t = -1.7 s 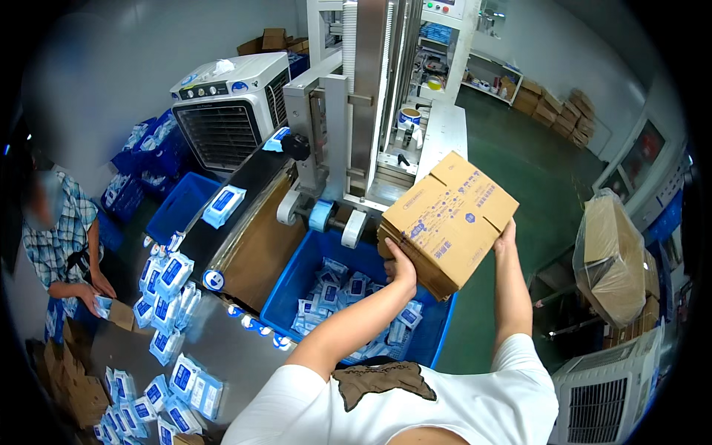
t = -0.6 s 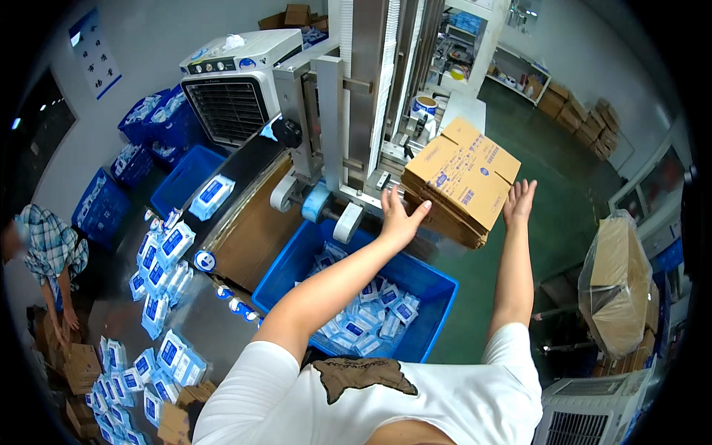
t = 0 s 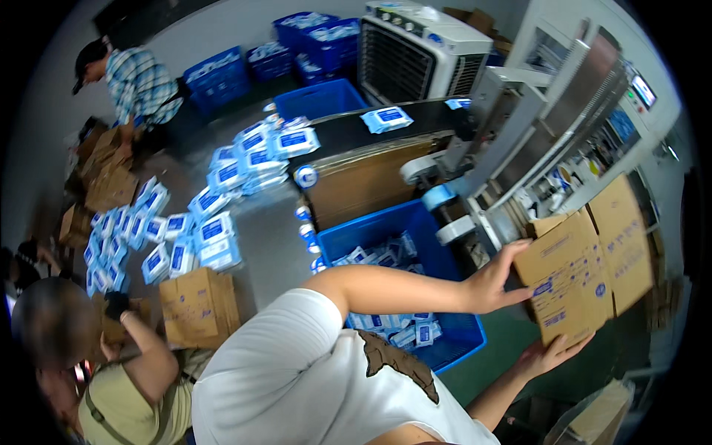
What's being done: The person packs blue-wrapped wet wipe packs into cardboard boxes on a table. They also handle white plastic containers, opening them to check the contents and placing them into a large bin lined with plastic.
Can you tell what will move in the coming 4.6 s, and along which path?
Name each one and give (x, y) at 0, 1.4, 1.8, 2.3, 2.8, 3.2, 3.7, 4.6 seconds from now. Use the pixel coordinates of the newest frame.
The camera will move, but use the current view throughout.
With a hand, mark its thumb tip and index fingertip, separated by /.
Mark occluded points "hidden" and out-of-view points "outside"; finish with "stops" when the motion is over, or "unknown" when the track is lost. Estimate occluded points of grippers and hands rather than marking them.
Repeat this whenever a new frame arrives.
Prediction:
stack of flattened cardboard boxes: (578, 267) hidden (550, 263) stops
small cardboard box: hidden (261, 254) (269, 269) (258, 267) (244, 275) (242, 270) (243, 271) (254, 275)
pair of blue wet wipe packs: hidden hidden hidden (291, 137) (268, 151) (264, 173) (241, 214) (227, 253)
left hand: (527, 297)/(526, 244) (284, 268)/(262, 254) (284, 290)/(275, 254) (247, 281)/(255, 282) (236, 266)/(238, 265) (236, 270)/(238, 269) (233, 266)/(237, 265) (238, 250)/(240, 251)
right hand: (570, 336)/(588, 327) (296, 280)/(280, 259) (285, 269)/(279, 259) (281, 296)/(278, 293) (282, 166)/(275, 147) (272, 182)/(285, 157) (270, 232)/(245, 204) (256, 277)/(256, 231)

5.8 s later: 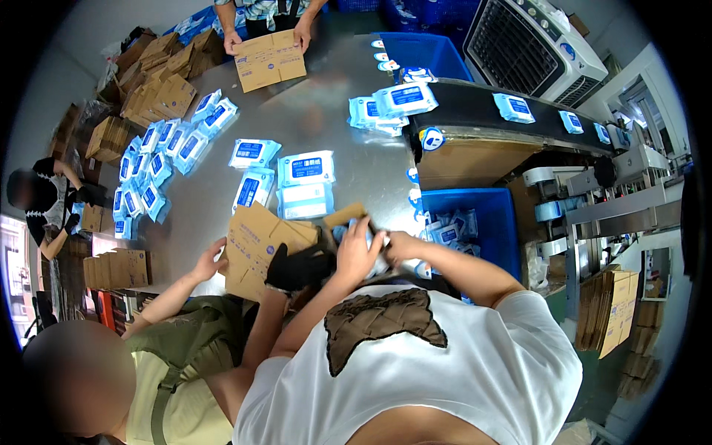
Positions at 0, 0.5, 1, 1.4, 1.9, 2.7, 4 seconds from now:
small cardboard box: (354, 236) (308, 263) (304, 262) stops
small cardboard box: hidden hidden (619, 308) (562, 243) (389, 236) (382, 237) (374, 245)
pair of blue wet wipe packs: (358, 243) (302, 261) stops
pair of blue wet wipe packs: hidden hidden hidden hidden hidden (458, 98) (415, 92)
left hand: (384, 235)/(367, 217) (326, 274)/(317, 246) (322, 277)/(311, 247) (368, 256)/(351, 224) (373, 229)/(348, 218) (382, 265)/(381, 237) (352, 233)/(368, 205)
right hand: (385, 255)/(378, 245) (469, 209)/(479, 185) (610, 290)/(620, 279) (606, 302)/(609, 283) (434, 237)/(432, 228) (389, 219)/(400, 198) (406, 127)/(408, 109)

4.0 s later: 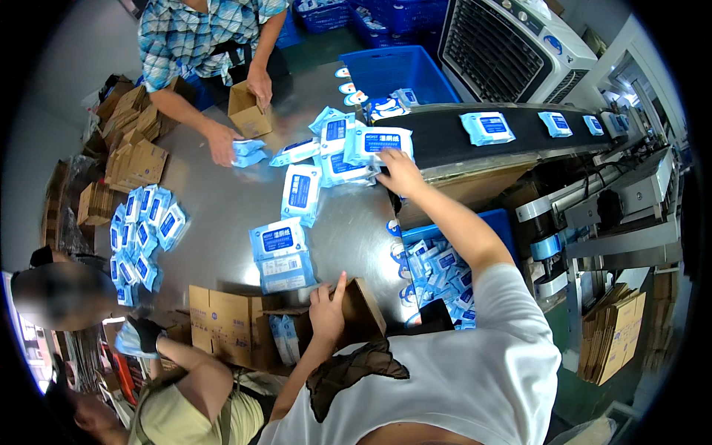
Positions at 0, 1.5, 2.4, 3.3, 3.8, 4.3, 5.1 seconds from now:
small cardboard box: (287, 336) (287, 336) (287, 336) (247, 330) (258, 315) (258, 323) (258, 337)
small cardboard box: (356, 313) (366, 300) (360, 279) (292, 314) (292, 316) (292, 316) (292, 323)
small cardboard box: hidden hidden hidden hidden hidden (625, 328) (648, 335)
pair of blue wet wipe packs: (285, 338) (285, 338) (285, 338) (249, 329) hidden hidden (254, 340)
pair of blue wet wipe packs: (378, 146) (384, 270) (357, 280) (285, 316) (284, 317) (284, 317) (290, 324)
left hand: (333, 303)/(345, 275) (345, 279)/(345, 268) (340, 266)/(341, 265) (282, 338)/(256, 320) (271, 336)/(252, 318) (271, 329)/(258, 317) (301, 341)/(275, 328)
right hand: (379, 177)/(378, 155) (383, 289)/(420, 233) (362, 310)/(358, 277) (303, 344)/(303, 318) (514, 209)/(520, 188) (611, 319)/(628, 301) (650, 348)/(656, 346)

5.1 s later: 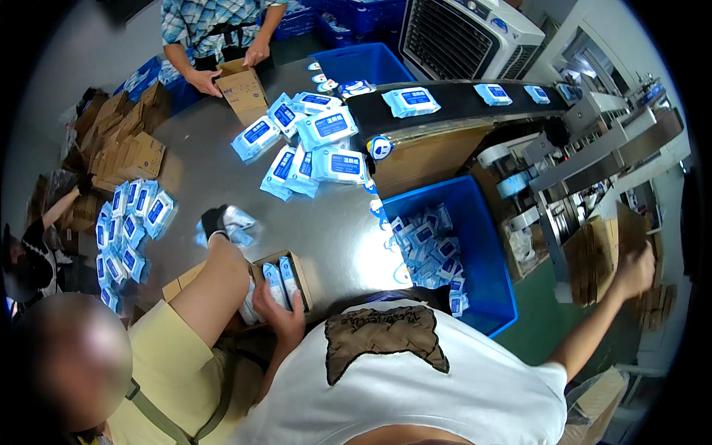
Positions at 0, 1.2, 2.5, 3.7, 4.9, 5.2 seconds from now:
small cardboard box: (632, 236) (353, 244) (360, 258) (337, 263) stops
pair of blue wet wipe packs: hidden hidden hidden (355, 109) (314, 183) (322, 178)
left hand: (295, 293)/(269, 279) (354, 259)/(321, 242) (355, 251)/(324, 238) (324, 265)/(329, 230) (322, 262)/(321, 229) (321, 259)/(321, 226)
right hand: (638, 246)/(644, 243) (371, 229)/(366, 224) (385, 281)/(366, 249) (363, 105)/(346, 86) (304, 181)/(302, 157) (314, 172)/(312, 162)

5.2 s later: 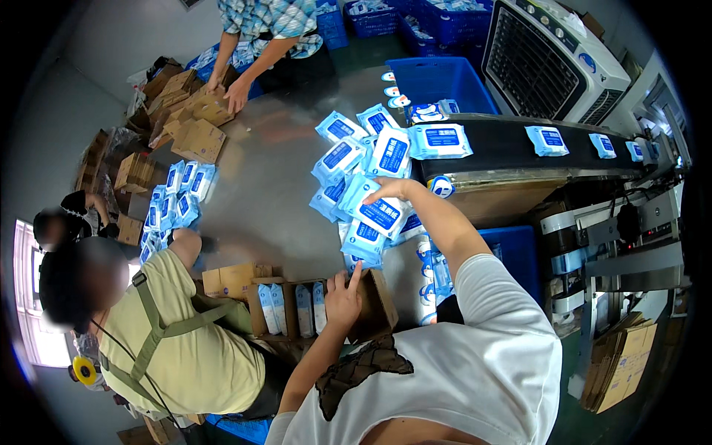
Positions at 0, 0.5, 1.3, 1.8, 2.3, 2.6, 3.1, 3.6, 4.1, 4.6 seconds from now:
small cardboard box: (270, 308) (270, 308) (270, 308) (270, 308) (270, 308) (270, 308) (270, 308) (270, 308) (264, 267) (182, 241)
small cardboard box: (309, 308) (309, 308) (309, 308) (309, 308) (309, 308) (309, 308) (309, 308) (309, 308) (316, 272) (231, 230)
small cardboard box: (370, 304) (372, 305) (372, 310) (367, 313) (368, 314) (361, 316) (375, 294) (354, 313) (347, 298) (264, 232)
pair of blue wet wipe packs: (271, 308) (271, 308) (271, 308) (271, 308) (271, 308) (271, 308) (271, 308) (271, 308) (267, 268) (188, 240)
pair of blue wet wipe packs: (310, 308) (310, 308) (310, 308) (310, 308) (310, 308) (310, 308) (310, 308) (310, 308) (315, 274) (232, 231)
pair of blue wet wipe packs: (375, 208) (372, 222) (356, 253) (385, 267) (409, 286) (384, 309) (362, 300) (349, 316) (338, 303) (261, 236)
left hand: (353, 293)/(360, 263) (354, 294)/(359, 264) (362, 292)/(376, 267) (367, 290)/(374, 265) (373, 284)/(377, 265) (371, 278)/(376, 265) (371, 260)/(371, 260) (320, 301)/(289, 286) (334, 281)/(302, 254) (252, 238)/(231, 234)
right hand: (366, 203)/(369, 187) (358, 215)/(358, 208) (370, 266)/(344, 224) (395, 277)/(406, 235) (412, 286)/(431, 246) (400, 296)/(445, 251) (373, 309)/(386, 276) (382, 326)/(388, 298) (372, 308)/(386, 285) (291, 237)/(306, 219)

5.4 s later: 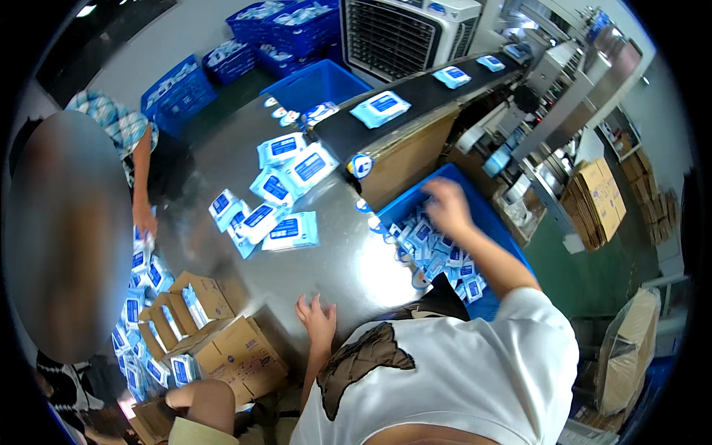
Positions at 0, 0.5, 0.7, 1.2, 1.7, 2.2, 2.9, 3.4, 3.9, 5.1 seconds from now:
small cardboard box: hidden (607, 204) (617, 187) (358, 284) (357, 290) (357, 299) (347, 298) (329, 304) (344, 317) (346, 316)
pair of blue wet wipe packs: hidden hidden hidden hidden hidden hidden (397, 108) (397, 108) (306, 162) (307, 229)
left hand: (334, 307)/(319, 295) (370, 301)/(362, 286) (373, 300)/(365, 285) (286, 301)/(304, 286) (361, 304)/(322, 288) (361, 331)/(334, 312) (333, 301)/(309, 288) (295, 311)/(277, 300) (317, 329)/(307, 298) (318, 329)/(308, 300)
right hand: (435, 210)/(429, 193) (600, 215)/(601, 201) (628, 205)/(631, 193) (403, 265)/(395, 255) (367, 269)/(360, 266) (367, 292)/(369, 269) (382, 319)/(356, 293) (354, 273)/(345, 293) (324, 166)/(317, 152) (330, 251)/(302, 221)

